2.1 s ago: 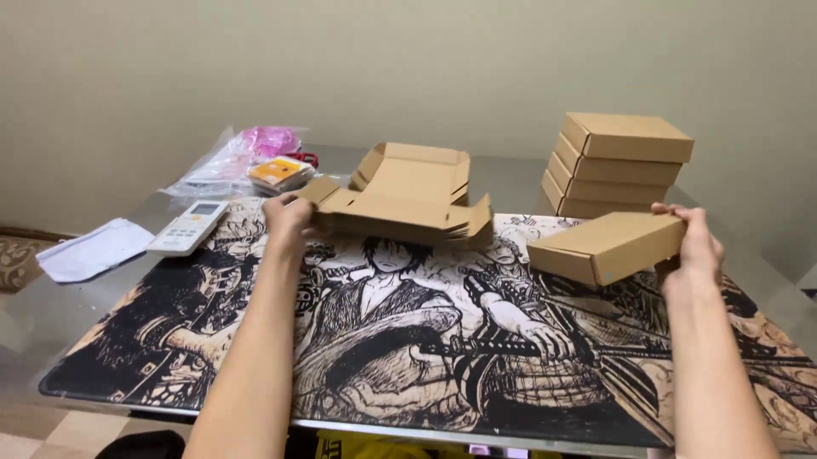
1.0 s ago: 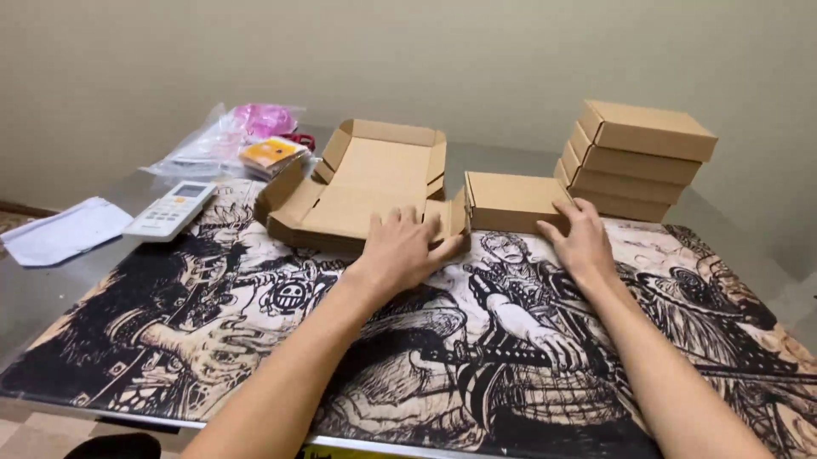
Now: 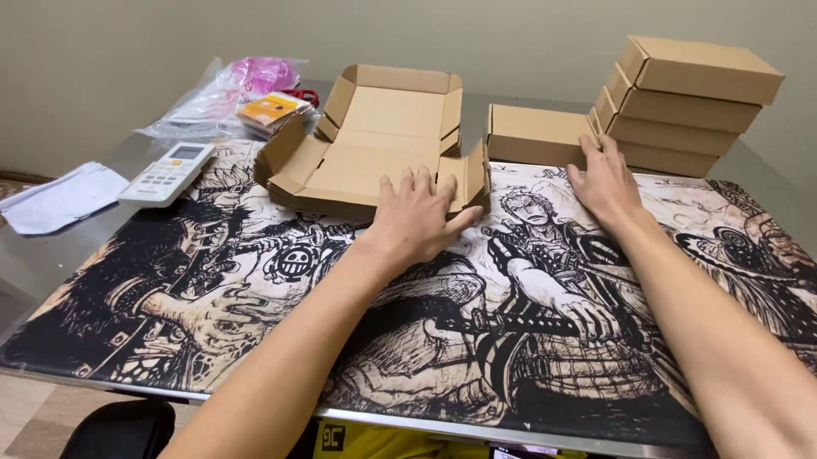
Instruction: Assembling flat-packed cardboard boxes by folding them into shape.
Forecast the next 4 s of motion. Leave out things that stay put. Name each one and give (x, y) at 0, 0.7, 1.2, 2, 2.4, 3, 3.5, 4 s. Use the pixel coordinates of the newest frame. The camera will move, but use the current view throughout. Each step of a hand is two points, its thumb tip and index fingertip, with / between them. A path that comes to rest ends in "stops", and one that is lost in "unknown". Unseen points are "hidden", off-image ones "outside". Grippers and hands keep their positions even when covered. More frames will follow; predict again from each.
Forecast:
left hand: (478, 207)/(452, 180) (479, 207)/(453, 179) (524, 167)/(513, 151) (538, 157)/(507, 152) (555, 148)/(531, 127) (465, 204)/(438, 175) (465, 203)/(436, 163) (466, 198)/(438, 169)
right hand: (569, 171)/(581, 141) (576, 168)/(582, 138) (596, 177)/(599, 142) (597, 177)/(591, 146) (591, 172)/(582, 150) (471, 191)/(484, 159) (479, 174)/(493, 143) (479, 178)/(491, 148)

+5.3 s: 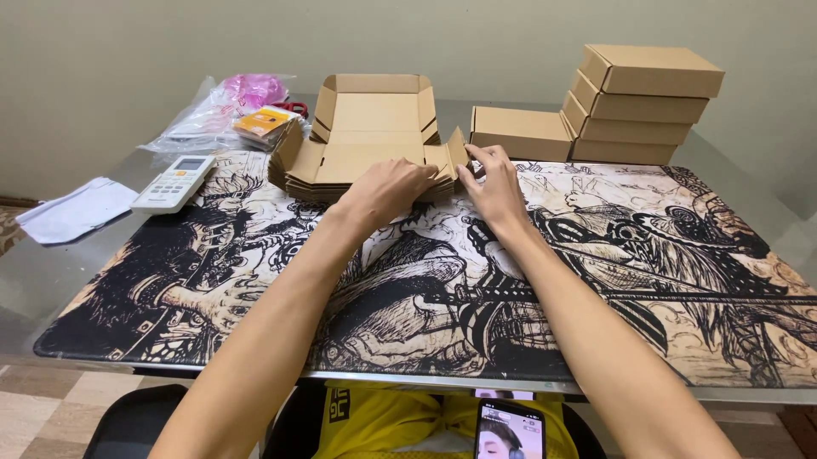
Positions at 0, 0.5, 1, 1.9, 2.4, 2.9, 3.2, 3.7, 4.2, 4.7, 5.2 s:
unfolded cardboard box blank: (370, 138) (373, 135) (371, 134) (373, 129) (372, 129) (370, 128) (370, 129) (374, 108) (400, 136) (448, 106) (443, 99)
left hand: (419, 183)/(427, 182) (407, 162)/(428, 159) (405, 178)/(411, 175) (396, 155)/(407, 155) (396, 153)/(406, 161) (401, 166)/(415, 167) (393, 160)/(404, 167) (392, 127)/(415, 117) (447, 169)/(458, 163) (363, 98)/(346, 104) (387, 124)/(377, 122)
right hand: (459, 170)/(464, 150) (463, 146)/(466, 157) (462, 157)/(474, 170) (463, 164)/(478, 169) (455, 170)/(477, 169) (436, 167)/(434, 164) (428, 183)/(428, 190) (434, 159)/(435, 188) (497, 137)/(485, 147) (564, 112)/(552, 112) (564, 115)/(561, 114)

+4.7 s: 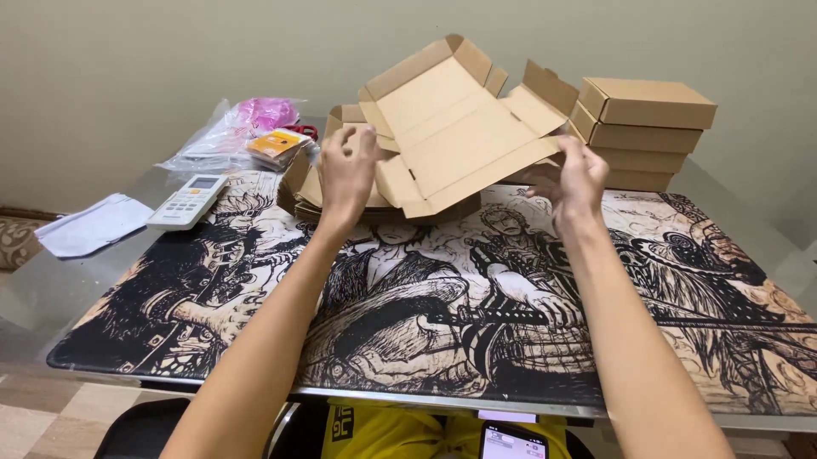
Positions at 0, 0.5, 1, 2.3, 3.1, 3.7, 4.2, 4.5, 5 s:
unfolded cardboard box blank: (453, 134) (448, 127) (452, 127) (382, 100) (402, 90) (427, 121) (457, 104) (443, 102) (450, 94)
left hand: (373, 126)/(356, 130) (395, 149)/(385, 146) (406, 144)/(398, 142) (356, 130)/(337, 144) (366, 117)/(353, 123) (383, 127)/(364, 137) (416, 121)/(416, 135) (403, 127)/(404, 140) (441, 158)/(417, 138)
right hand: (563, 142)/(552, 141) (563, 144)/(561, 143) (561, 147)/(576, 142) (496, 152)/(492, 116) (504, 139)/(492, 149) (522, 157)/(558, 127) (527, 158)/(561, 149) (527, 145)/(543, 150) (531, 151)/(547, 149)

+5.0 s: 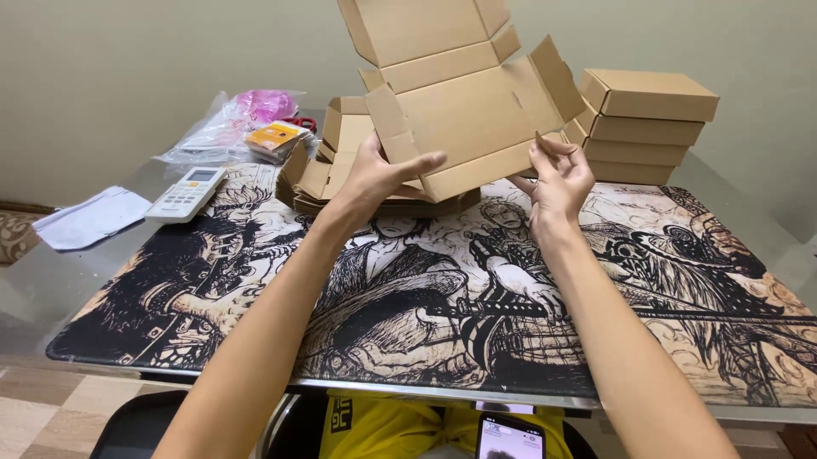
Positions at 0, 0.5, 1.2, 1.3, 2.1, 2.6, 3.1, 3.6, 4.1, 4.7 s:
unfolded cardboard box blank: (449, 87) (452, 83) (457, 74) (457, 76) (471, 95) (469, 95) (453, 127) (468, 146) (476, 171) (475, 193)
left hand: (440, 151)/(416, 131) (419, 145)/(386, 120) (386, 137)/(365, 103) (389, 136)/(370, 98) (406, 136)/(397, 100) (417, 145)/(397, 114) (401, 151)/(371, 114) (396, 146)/(402, 114) (411, 138)/(415, 140) (417, 147)/(417, 137)
right hand: (531, 144)/(547, 143) (530, 141)/(546, 141) (587, 111)/(570, 143) (565, 117)/(558, 135) (525, 156)/(534, 144) (525, 146)/(527, 141) (553, 136)/(550, 128) (566, 139)/(553, 136) (539, 160)/(544, 152) (541, 155)/(545, 151)

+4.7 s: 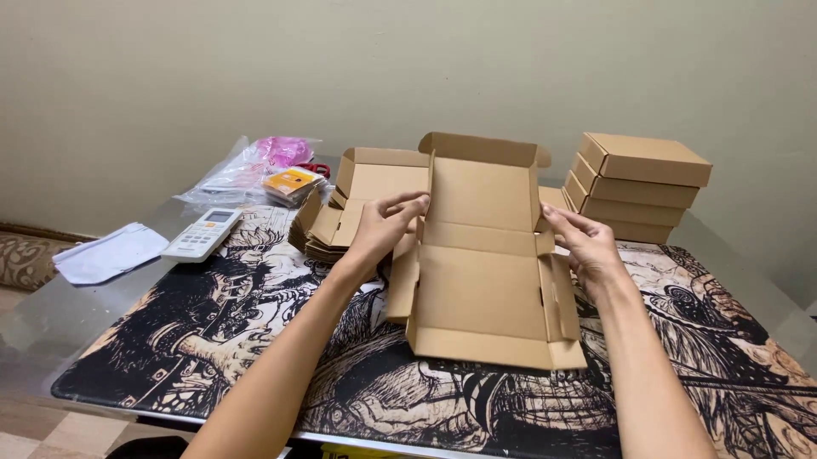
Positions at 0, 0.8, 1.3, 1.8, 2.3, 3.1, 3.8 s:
unfolded cardboard box blank: (481, 245) (484, 279) (479, 290) (483, 299) (484, 299) (486, 300) (488, 274)
left hand: (428, 201)/(428, 190) (429, 217)/(424, 168) (425, 211)/(420, 177) (419, 205)/(427, 183) (427, 209)/(434, 186) (422, 224)/(432, 213) (438, 225)/(439, 213)
right hand: (545, 212)/(549, 208) (541, 219)/(546, 184) (543, 225)/(551, 193) (546, 209)/(553, 193) (554, 212)/(559, 201) (550, 234)/(548, 214) (588, 190)/(592, 172)

